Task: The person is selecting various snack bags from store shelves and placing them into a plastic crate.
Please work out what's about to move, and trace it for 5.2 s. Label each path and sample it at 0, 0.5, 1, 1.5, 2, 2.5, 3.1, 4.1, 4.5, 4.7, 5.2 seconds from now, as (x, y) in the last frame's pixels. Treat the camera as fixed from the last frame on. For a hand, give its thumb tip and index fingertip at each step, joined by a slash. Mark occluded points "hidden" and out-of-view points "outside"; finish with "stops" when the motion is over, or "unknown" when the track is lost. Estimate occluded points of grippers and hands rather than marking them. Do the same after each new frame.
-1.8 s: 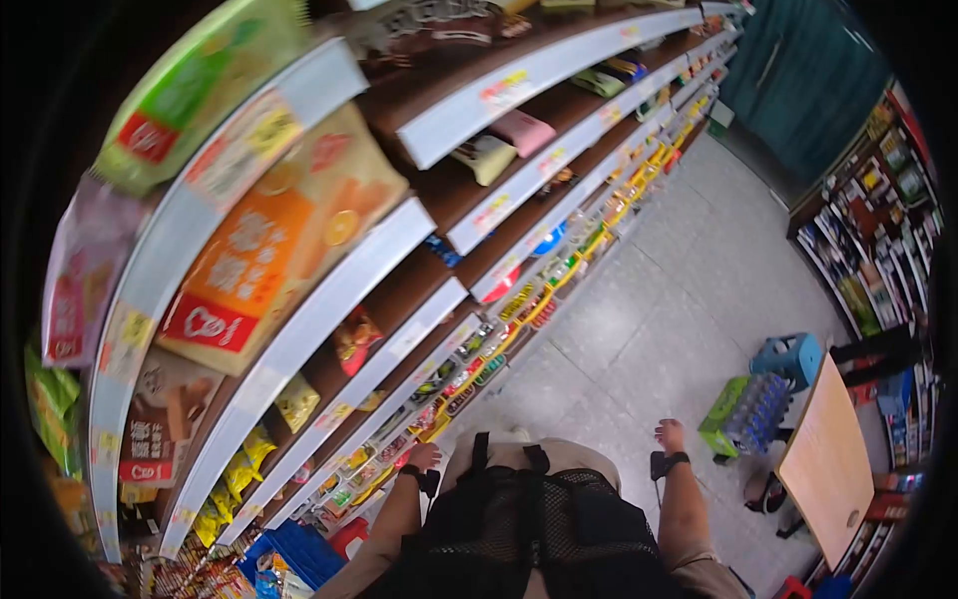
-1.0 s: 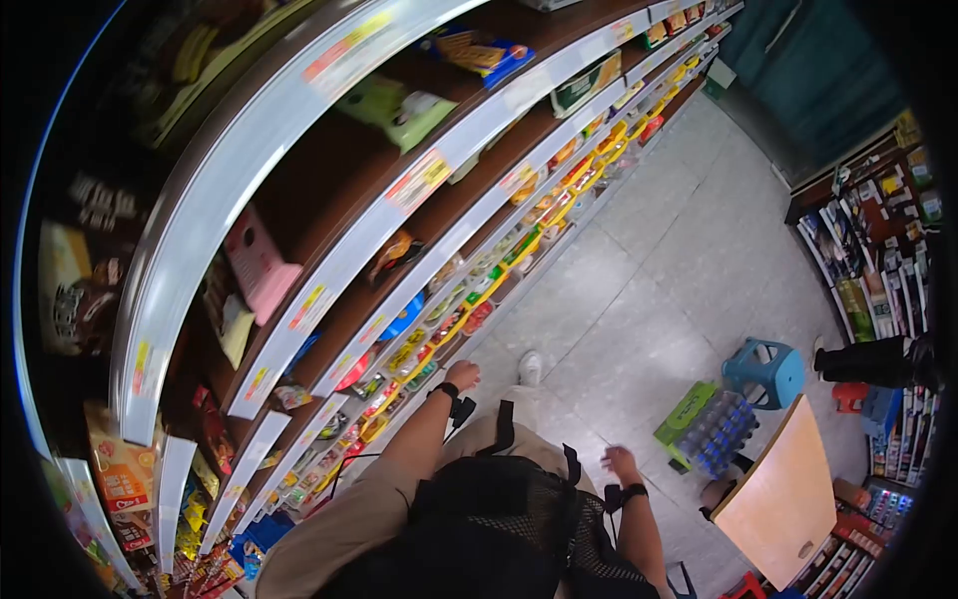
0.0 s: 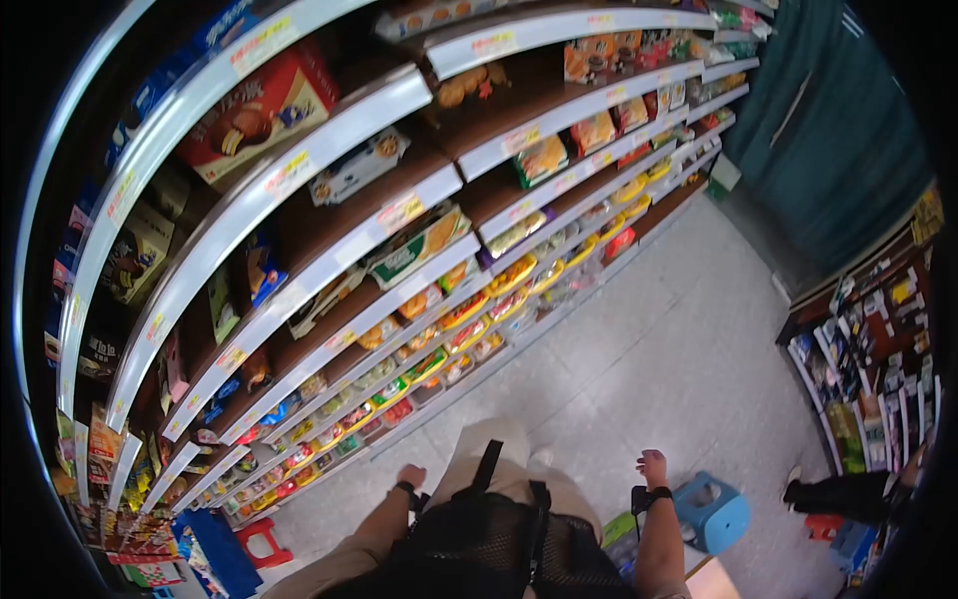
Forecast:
orange NBA snack box: (587, 60) (587, 60) (587, 60) (604, 84) (579, 316) (470, 509) (287, 570) (209, 595) (203, 587) (204, 575) (198, 560)
left hand: (424, 470)/(421, 477) (517, 337)/(518, 345) (616, 89)/(611, 84) (600, 53)/(593, 51) (586, 329)/(573, 328) (468, 553)/(471, 551) (271, 594)/(278, 592) outside outside (199, 588)/(198, 586) (192, 571)/(192, 570)
right hand: (643, 452)/(640, 452) (646, 331)/(641, 334) (678, 106)/(675, 98) (626, 59)/(619, 55) (607, 273)/(577, 277) (486, 477)/(470, 478) (275, 545)/(275, 548) (200, 591)/(204, 591) (196, 587)/(200, 586) (199, 580)/(203, 579) (195, 564)/(198, 564)

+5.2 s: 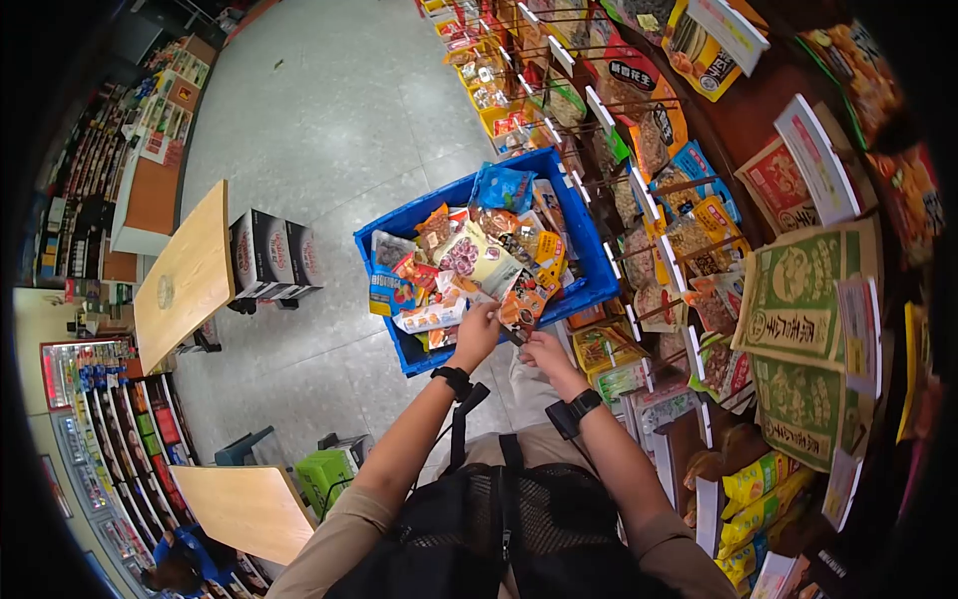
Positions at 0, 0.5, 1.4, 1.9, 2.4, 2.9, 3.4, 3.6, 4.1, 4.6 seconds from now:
left hand: (495, 321)/(497, 308) (455, 351)/(458, 350) (414, 452)/(416, 452) (592, 587)/(590, 584) (582, 560)/(577, 556) outside outside outside outside outside
right hand: (524, 346)/(522, 339) (595, 415)/(594, 414) (538, 583)/(535, 581) outside outside outside outside outside outside outside

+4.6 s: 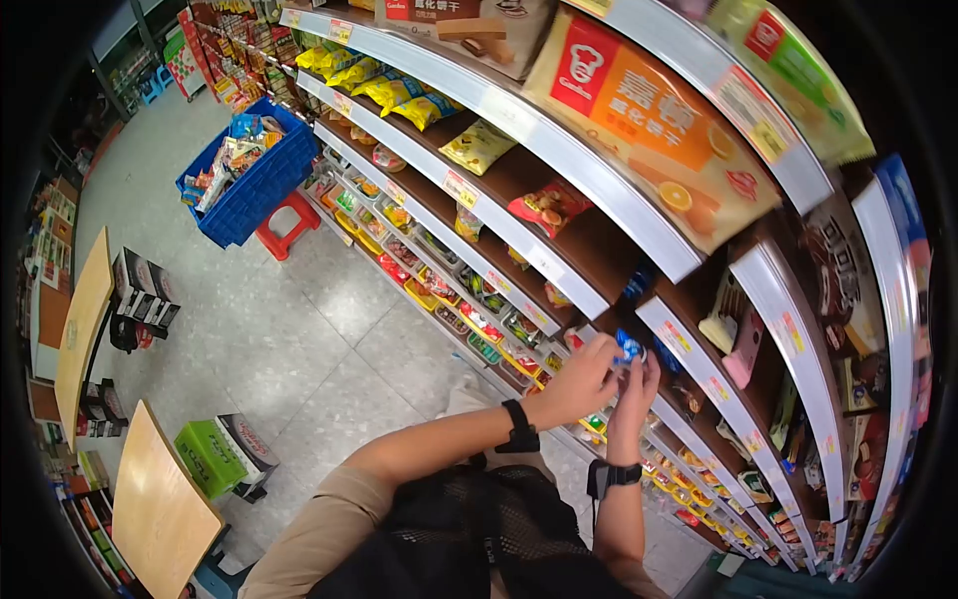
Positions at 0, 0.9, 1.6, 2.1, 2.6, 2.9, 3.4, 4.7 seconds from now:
small blue Oreo packet: (629, 349) (271, 169) (225, 151) (235, 120) hidden hidden hidden hidden
left hand: (619, 377)/(623, 350) (247, 171)/(239, 169) (217, 157)/(214, 158) (220, 141)/(219, 136) (264, 160)/(267, 153) (258, 247)/(257, 250) (314, 259)/(314, 262) (547, 393)/(540, 394)
right hand: (641, 365)/(649, 357) (289, 153)/(295, 152) (234, 145)/(238, 145) (243, 160)/(247, 162) (328, 356)/(324, 359) (306, 408)/(305, 410) (387, 447)/(385, 446) (545, 546)/(539, 544)

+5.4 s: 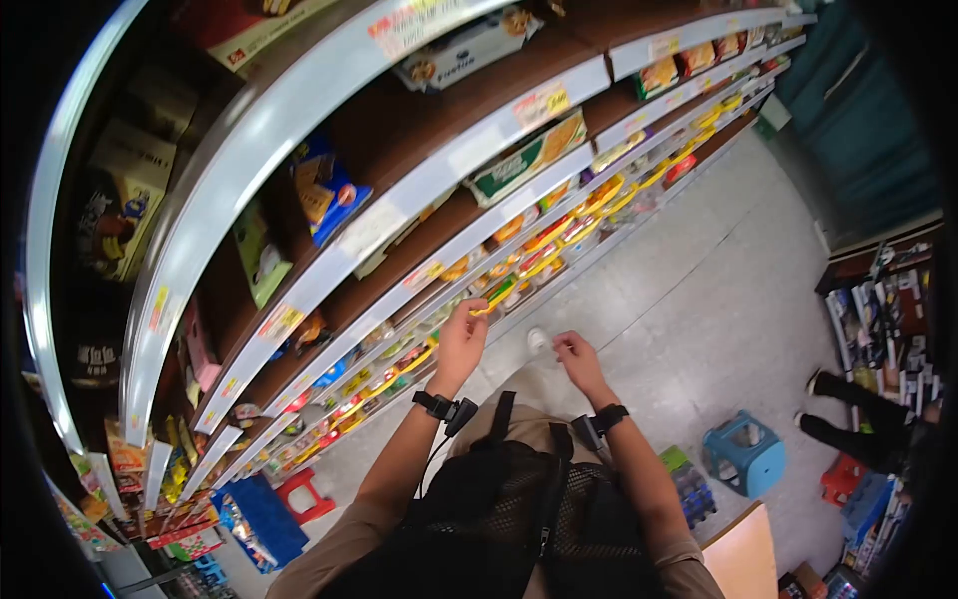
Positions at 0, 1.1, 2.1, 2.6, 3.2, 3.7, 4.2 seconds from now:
red and white potato stick bag: (510, 228) (544, 254) (415, 527) (361, 575) (293, 588) (266, 560) (240, 530)
left hand: (479, 322)/(481, 310) (564, 261)/(534, 255) (414, 560)/(419, 566) outside outside (256, 573)/(263, 571) (238, 544)/(237, 543)
right hand: (558, 347)/(555, 344) (571, 250)/(560, 230) (416, 547)/(404, 540) (337, 584)/(339, 577) (282, 598)/(278, 585) (257, 567)/(256, 559) (239, 539)/(240, 533)

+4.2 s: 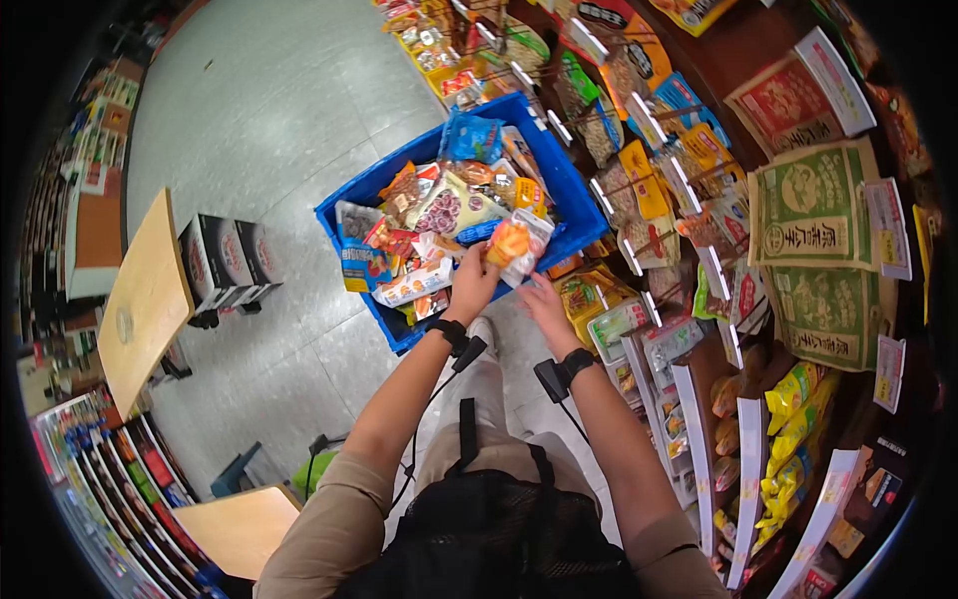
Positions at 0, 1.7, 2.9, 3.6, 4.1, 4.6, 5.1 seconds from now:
red and white potato stick bag: (516, 246) hidden hidden hidden hidden hidden (545, 219)
yellow and white potato stick bag: hidden hidden (715, 598) outside outside outside (580, 574)
left hand: (493, 263)/(484, 246) (645, 488)/(642, 486) outside/(721, 597) outside outside outside outside/(565, 574)
right hand: (522, 290)/(528, 279) (621, 584)/(619, 580) outside/(722, 596) outside outside outside (599, 597)/(601, 563)

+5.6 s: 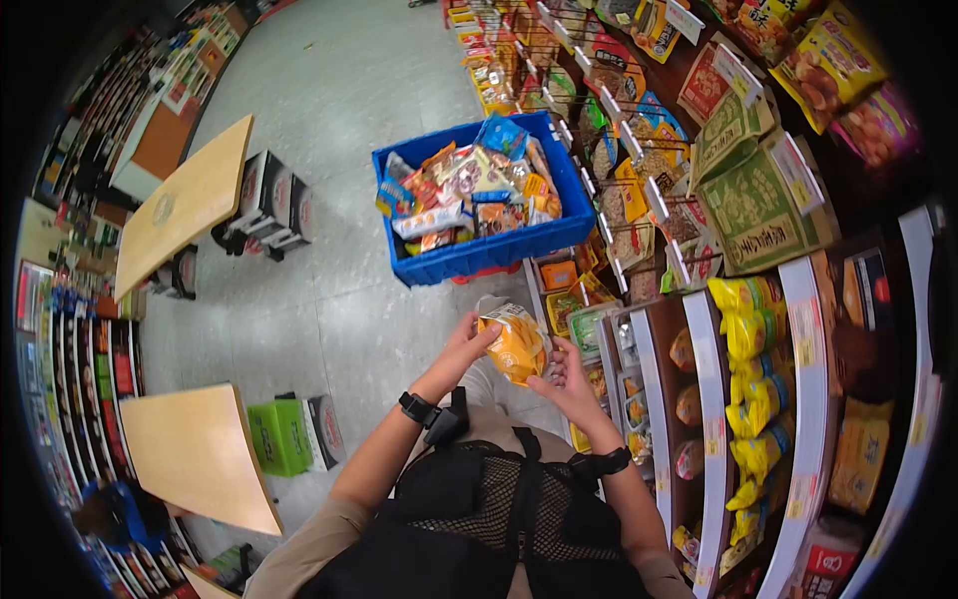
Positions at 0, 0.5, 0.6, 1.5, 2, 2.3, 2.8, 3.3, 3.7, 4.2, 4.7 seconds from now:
yellow and white potato stick bag: (515, 341) (531, 197) (530, 185) (562, 177) (562, 177) hidden hidden hidden hidden hidden hidden
left hand: (496, 326)/(497, 316) (518, 182)/(517, 177) (519, 169)/(520, 161) (606, 312)/(612, 314) (621, 470)/(618, 471) (635, 543)/(632, 543) outside outside outside outside outside
right hand: (531, 383)/(555, 341) (524, 198)/(556, 192) (525, 188)/(552, 188) (496, 483)/(493, 481) (457, 514)/(455, 510) (513, 570)/(513, 565) outside outside outside outside outside

